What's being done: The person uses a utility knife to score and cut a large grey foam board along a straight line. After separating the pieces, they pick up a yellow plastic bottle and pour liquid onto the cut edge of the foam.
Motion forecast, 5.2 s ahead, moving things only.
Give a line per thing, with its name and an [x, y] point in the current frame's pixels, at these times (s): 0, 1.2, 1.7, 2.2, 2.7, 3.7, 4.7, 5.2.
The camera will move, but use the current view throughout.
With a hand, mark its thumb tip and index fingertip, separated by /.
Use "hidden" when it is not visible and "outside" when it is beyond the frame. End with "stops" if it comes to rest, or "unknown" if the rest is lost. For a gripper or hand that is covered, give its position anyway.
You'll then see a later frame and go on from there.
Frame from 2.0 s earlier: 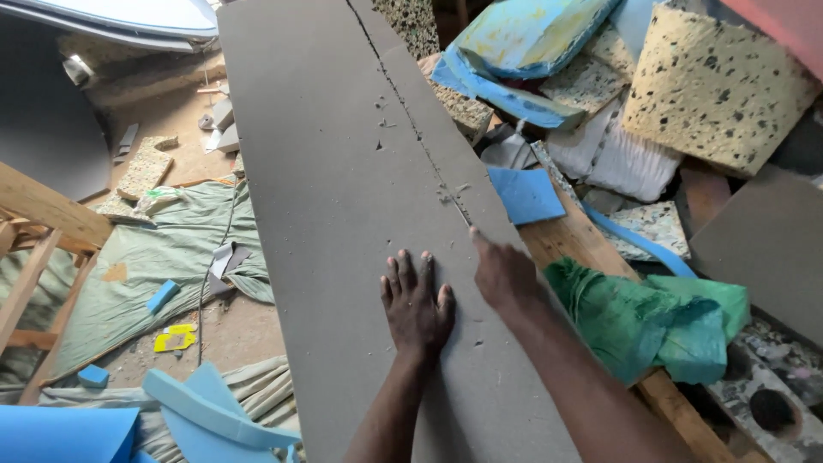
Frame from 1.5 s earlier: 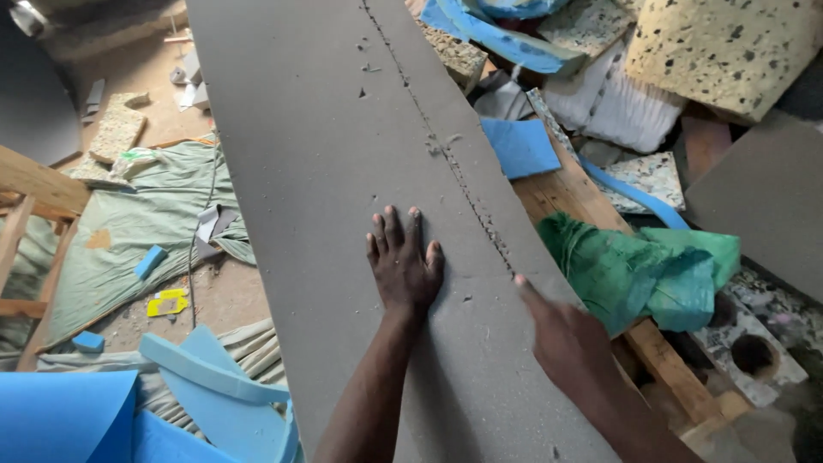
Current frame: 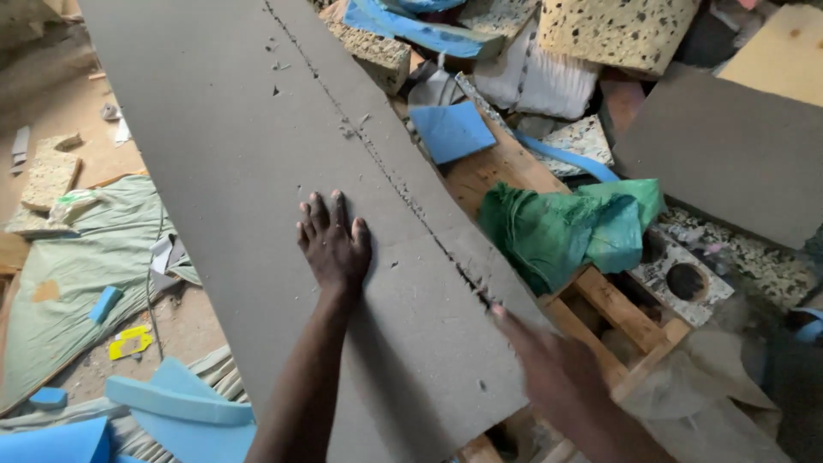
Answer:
large grey foam board: [289, 186] [289, 186] [289, 186] [288, 186] [289, 173] [417, 282] [482, 240] [521, 288]
long thin knife blade: [487, 304] [488, 297] [533, 343] [580, 391] [595, 364] [630, 369] [735, 402] [764, 433]
left hand: [358, 222]/[336, 194] [358, 222]/[335, 195] [362, 220]/[339, 193] [501, 236]/[516, 191] [484, 241]/[477, 241] [643, 319]/[632, 287] [716, 267]/[748, 193] [750, 322]/[761, 239]
right hand: [530, 353]/[494, 307] [525, 326]/[496, 306] outside/[614, 402] [598, 404]/[579, 385] [620, 396]/[600, 382] [648, 359]/[610, 330] [763, 400]/[767, 367] [797, 440]/[784, 385]

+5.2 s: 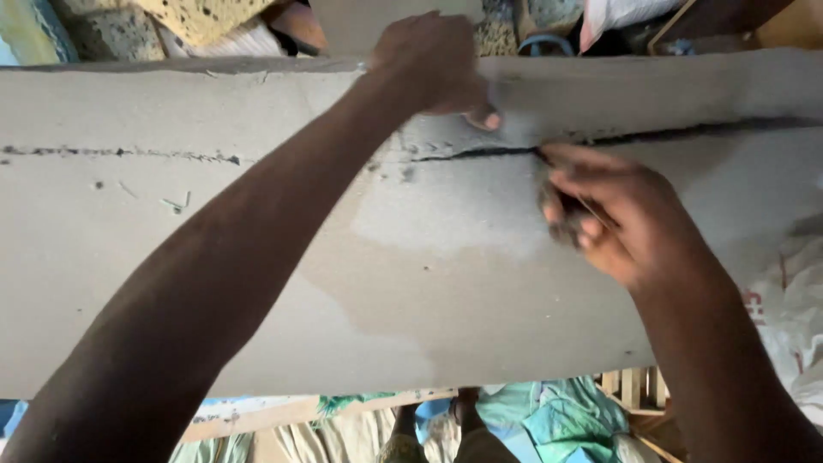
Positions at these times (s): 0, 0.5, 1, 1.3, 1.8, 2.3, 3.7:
large grey foam board: [386, 257] [382, 196] [341, 220] [288, 206] [264, 207] [268, 214] [195, 196]
long thin knife blade: [550, 186] [549, 150] [448, 213] [429, 195] [370, 203] [331, 205] [311, 225]
left hand: [495, 129]/[452, 79] [560, 88]/[528, 16] [333, 159]/[349, 72] [321, 160]/[318, 95] [326, 136]/[323, 84] [326, 145]/[315, 100] [260, 145]/[246, 95]
right hand: [559, 179]/[535, 150] [544, 175]/[543, 128] [447, 235]/[442, 223] [421, 213]/[427, 217] [364, 234]/[361, 249] [321, 230]/[331, 250] [300, 268]/[297, 277]

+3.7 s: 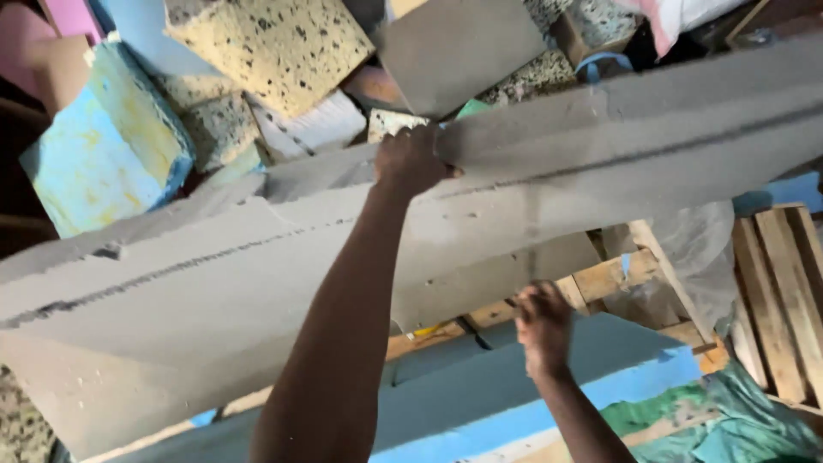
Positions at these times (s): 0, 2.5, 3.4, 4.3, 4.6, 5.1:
large grey foam board: [418, 231] [359, 298] [376, 362] [360, 435] outside outside
long thin knife blade: [531, 244] [379, 299] [376, 360] outside [351, 440] [314, 389]
short grey foam strip: hidden hidden [152, 424] [194, 392] [208, 381] [190, 400]
long grey foam strip: hidden hidden [582, 271] [505, 242] [481, 233] [511, 254]
left hand: [458, 174]/[434, 130] [396, 240]/[404, 235] [383, 417]/[368, 341] unknown
right hand: [524, 292]/[526, 301] [376, 308]/[382, 339] [381, 436]/[383, 451] outside outside [319, 457]/outside

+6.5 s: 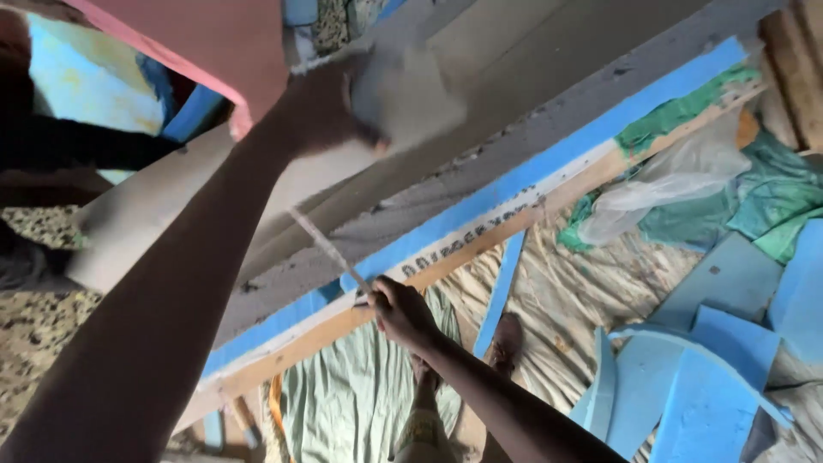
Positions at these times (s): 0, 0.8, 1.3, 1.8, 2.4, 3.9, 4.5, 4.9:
large grey foam board: [450, 148] [509, 97] [530, 93] [555, 20] outside outside outside outside
long thin knife blade: [329, 250] [465, 235] [615, 83] [588, 2] outside outside outside outside
short grey foam strip: [302, 161] [368, 87] [368, 87] [368, 87] [368, 87] hidden hidden hidden
left hand: [383, 154]/[382, 64] [457, 148]/[416, 109] [523, 180]/[540, 114] [500, 105]/[487, 53] [542, 33]/outside outside outside outside
right hand: [371, 296]/[368, 303] [524, 262]/[529, 266] [624, 152]/[627, 161] [607, 65]/[608, 68] [647, 20]/[645, 20] outside outside outside

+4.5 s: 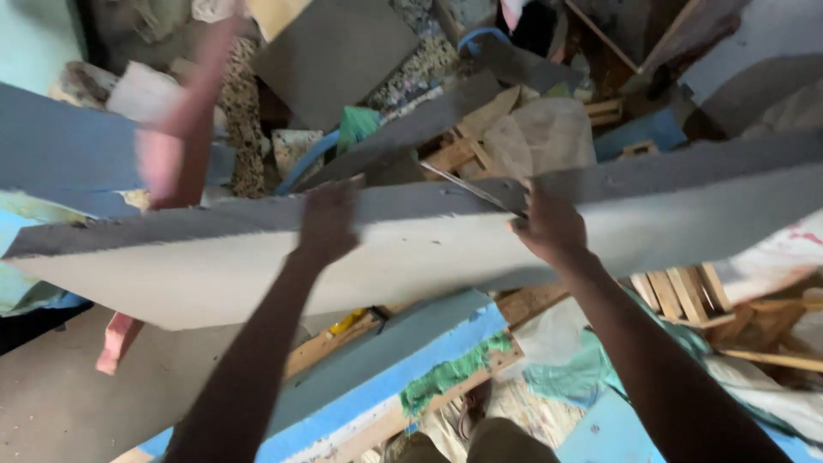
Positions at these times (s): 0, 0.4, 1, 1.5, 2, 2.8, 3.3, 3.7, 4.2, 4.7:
large grey foam board: [424, 244] [403, 250] [405, 251] [384, 264] [381, 255] [365, 235] [372, 230] [369, 235] [373, 250] [388, 251]
long thin knife blade: [469, 188] [475, 169] [400, 206] [359, 227] [357, 214] [353, 181] [346, 183] [343, 189] [342, 210] hidden
yellow plastic bottle: [347, 322] [347, 322] [347, 322] hidden hidden hidden hidden hidden [339, 317] [366, 242]
left hand: [369, 231]/[357, 199] [309, 242]/[302, 209] [362, 239]/[330, 197] [371, 263]/[352, 218] [367, 251]/[332, 195] [347, 350]/[337, 356] [358, 402]/[350, 403] unknown
right hand: [513, 219]/[523, 181] [507, 218]/[514, 173] [441, 239]/[425, 217] [402, 254]/[387, 231] [409, 243]/[396, 198] [401, 214]/[396, 168] [396, 215]/[394, 170] [392, 219]/[391, 173] [387, 235]/[383, 191] [411, 242]/[405, 216]

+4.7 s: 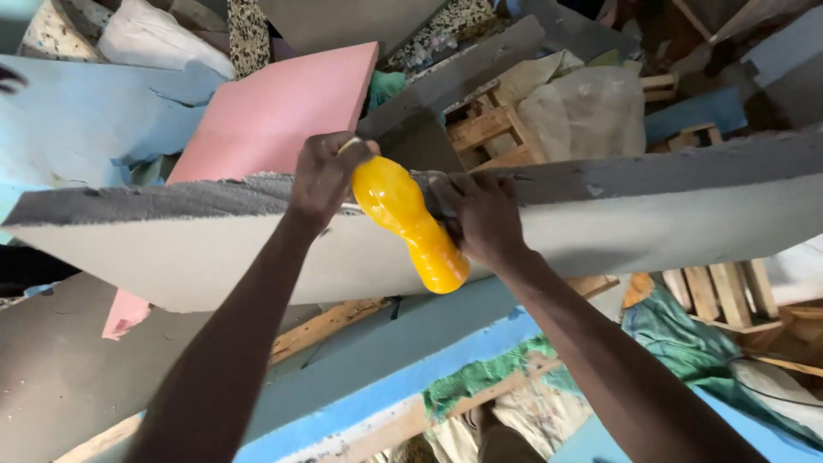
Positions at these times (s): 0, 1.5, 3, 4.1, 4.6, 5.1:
large grey foam board: [418, 231] [435, 231] [425, 256] [521, 229] [434, 248] [435, 229]
yellow plastic bottle: [409, 224] [399, 252] [578, 84] outside [611, 235] [560, 217]
left hand: [371, 141]/[377, 164] [353, 161]/[364, 185] [463, 264]/[450, 212] [550, 101]/[551, 79] [496, 261]/[493, 234] [413, 289]/[451, 276]
right hand: [445, 223]/[441, 192] [431, 233]/[434, 224] [613, 65]/[600, 39] outside [637, 213]/[622, 215] [586, 197]/[579, 195]

